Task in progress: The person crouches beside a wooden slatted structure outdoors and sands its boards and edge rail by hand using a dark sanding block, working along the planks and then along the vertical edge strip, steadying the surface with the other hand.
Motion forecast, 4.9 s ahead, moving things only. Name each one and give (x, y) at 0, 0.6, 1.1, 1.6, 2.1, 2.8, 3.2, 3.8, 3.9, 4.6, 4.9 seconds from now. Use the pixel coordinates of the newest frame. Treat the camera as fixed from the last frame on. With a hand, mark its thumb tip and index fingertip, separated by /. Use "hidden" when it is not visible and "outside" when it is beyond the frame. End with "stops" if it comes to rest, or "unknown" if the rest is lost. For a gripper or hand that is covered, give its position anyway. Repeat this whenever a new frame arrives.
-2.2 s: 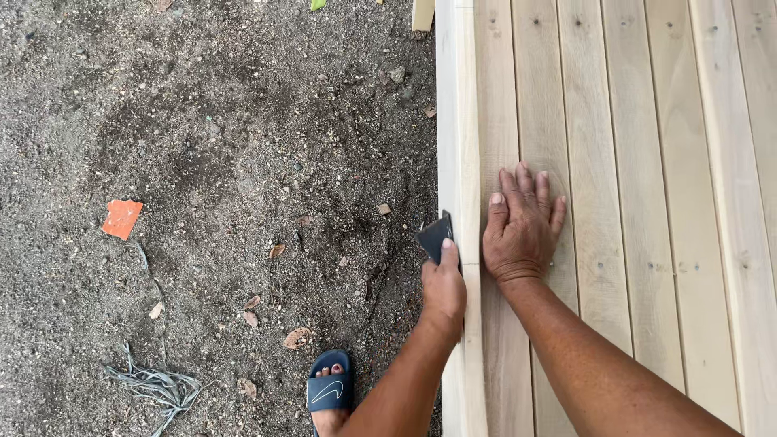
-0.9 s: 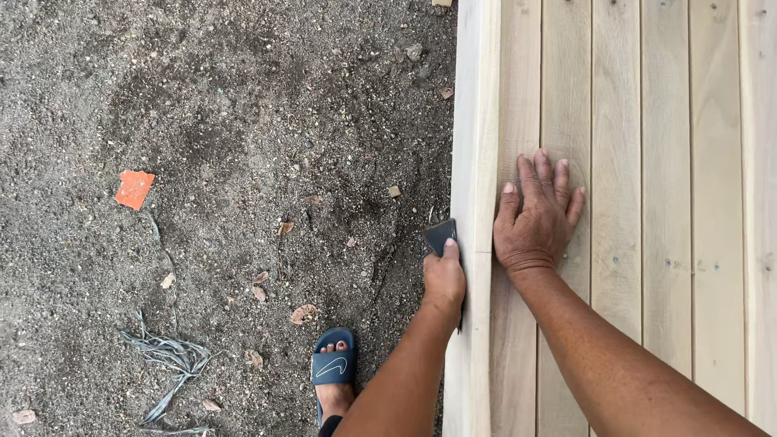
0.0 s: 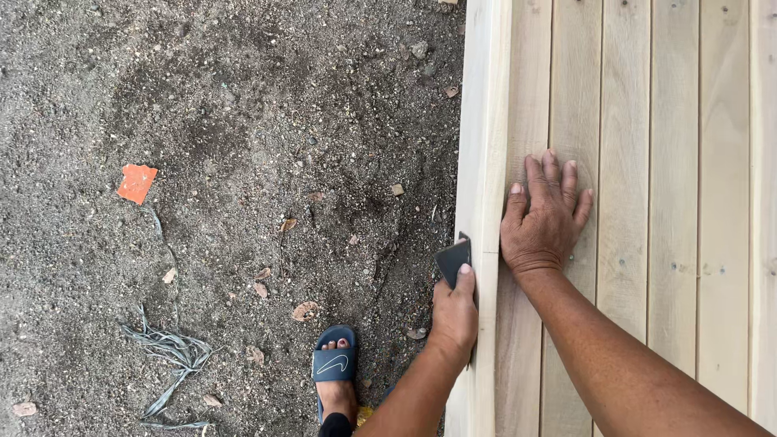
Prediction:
dark gray sandpaper sheet: (453, 261) (444, 228) (452, 222) (449, 233) (450, 237) (451, 284) (454, 249) (451, 261) (445, 242) (458, 225) (445, 230)
left hand: (463, 261)/(466, 268) (455, 236)/(465, 249) (463, 234)/(463, 237) (458, 241)/(457, 253) (458, 245)/(458, 256) (464, 276)/(466, 255) (466, 251)/(472, 245) (461, 261)/(472, 262) (455, 244)/(462, 252) (467, 234)/(473, 243) (457, 234)/(464, 244)

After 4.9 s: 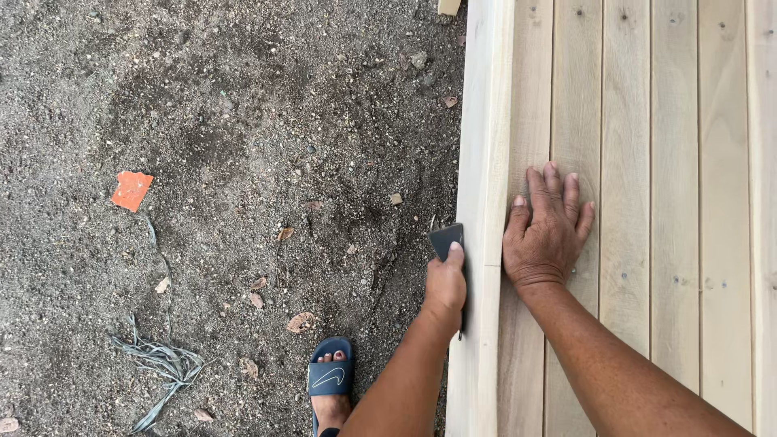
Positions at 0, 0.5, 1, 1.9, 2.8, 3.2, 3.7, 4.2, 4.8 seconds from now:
dark gray sandpaper sheet: (444, 240) (441, 251) (444, 252) (445, 264) (452, 145) (456, 161) (458, 223) (454, 273) (437, 243)
left hand: (457, 244)/(463, 255) (454, 256)/(464, 268) (455, 257)/(463, 267) (457, 264)/(466, 268) (465, 143)/(480, 165) (465, 171)/(474, 188) (469, 226)/(471, 238) (466, 263)/(468, 272) (505, 250)/(493, 203)

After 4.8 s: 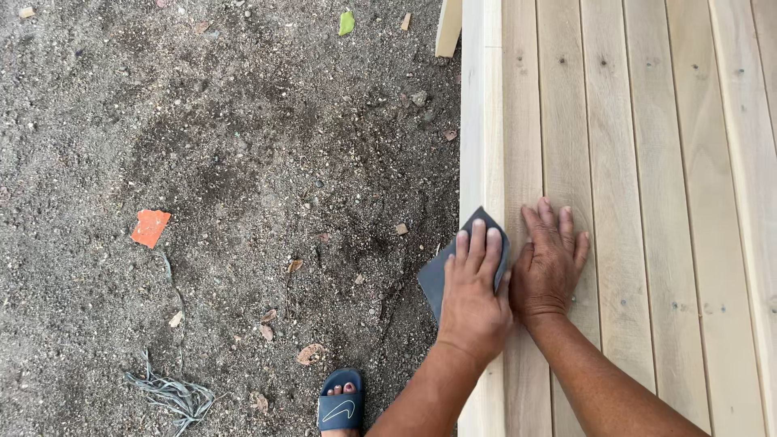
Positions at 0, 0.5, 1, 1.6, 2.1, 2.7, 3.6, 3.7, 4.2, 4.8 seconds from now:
dark gray sandpaper sheet: (442, 272) (429, 256) (424, 253) (416, 348) (433, 369) (444, 392) (442, 420) (440, 433) (434, 423) outside
left hand: (509, 277)/(494, 232) (494, 270)/(494, 225) (478, 274)/(488, 227) (471, 383)/(485, 332) (494, 414)/(509, 358) outside/(518, 382) outside/(514, 404) outside/(513, 422) outside/(503, 400) outside
right hand: (530, 236)/(525, 209) (532, 246)/(519, 216) (534, 291)/(520, 257) (535, 357)/(530, 316) (537, 389)/(532, 352) (563, 434)/(566, 390) (560, 419)/(562, 380) (560, 418)/(561, 378) (558, 414)/(561, 374) (561, 407)/(564, 370)

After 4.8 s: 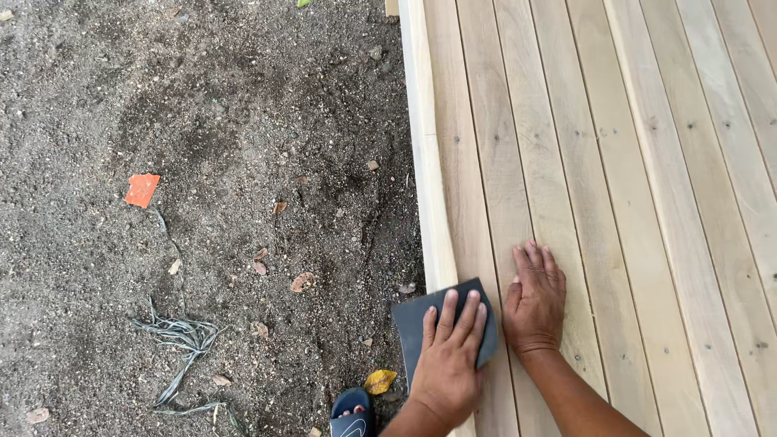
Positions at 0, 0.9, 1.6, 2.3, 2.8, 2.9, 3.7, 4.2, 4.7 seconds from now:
dark gray sandpaper sheet: (418, 322) (417, 288) (417, 321) (451, 244) (428, 268) (422, 249) (422, 223) (423, 197) (425, 254)
left hand: (481, 367)/(479, 307) (476, 318)/(471, 264) (481, 364)/(476, 304) (469, 262)/(436, 224) (435, 268)/(456, 275) (432, 249)/(454, 259) (426, 222)/(453, 230) (427, 198)/(440, 208) (434, 253)/(457, 256)
right hand: (520, 277)/(519, 246) (520, 277)/(517, 243) (518, 278)/(520, 244) (462, 229)/(470, 190) (466, 211)/(474, 175) (468, 211)/(476, 175) (465, 226)/(475, 188) stops

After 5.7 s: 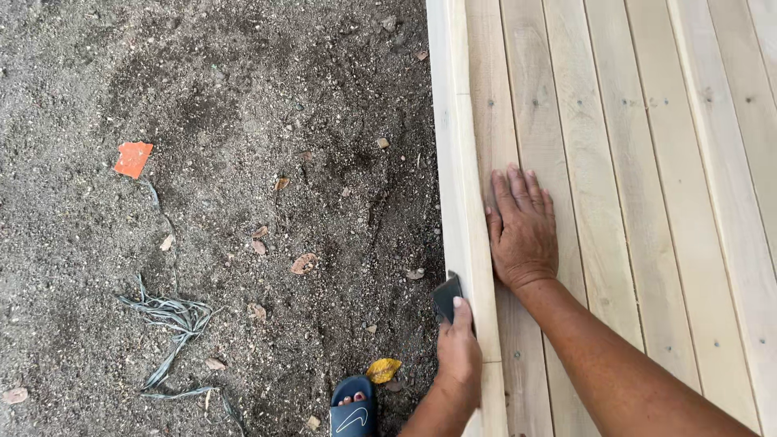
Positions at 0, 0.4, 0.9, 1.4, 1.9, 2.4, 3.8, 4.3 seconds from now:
dark gray sandpaper sheet: (447, 297) (451, 336) (447, 360) (448, 336) (451, 355) (450, 322) (443, 308) (440, 302)
left hand: (457, 288)/(470, 301) (460, 321)/(467, 325) (457, 345)/(461, 332) (459, 330)/(461, 324) (463, 345)/(463, 327) (457, 332)/(465, 335) (454, 323)/(465, 327) (451, 318)/(460, 320)
right hand: (491, 204)/(499, 167) (499, 276)/(504, 240) (500, 312)/(506, 276) (501, 291)/(504, 260) stops

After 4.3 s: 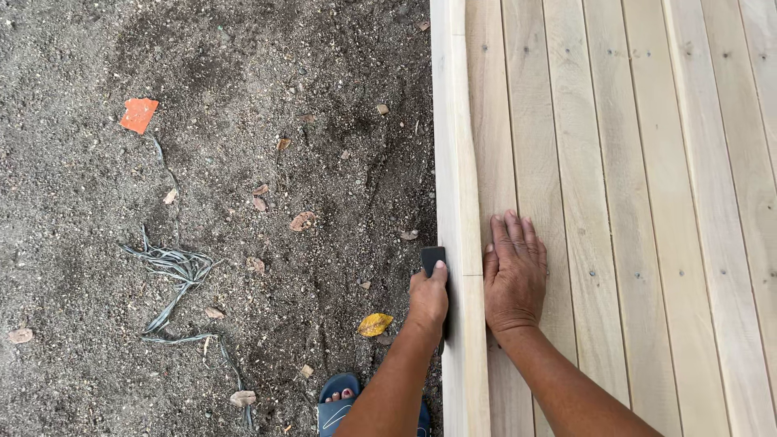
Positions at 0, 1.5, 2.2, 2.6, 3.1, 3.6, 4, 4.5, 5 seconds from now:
dark gray sandpaper sheet: (432, 259) (444, 280) (437, 270) (439, 271) (439, 261) (440, 256) (439, 260) (441, 269) (444, 274)

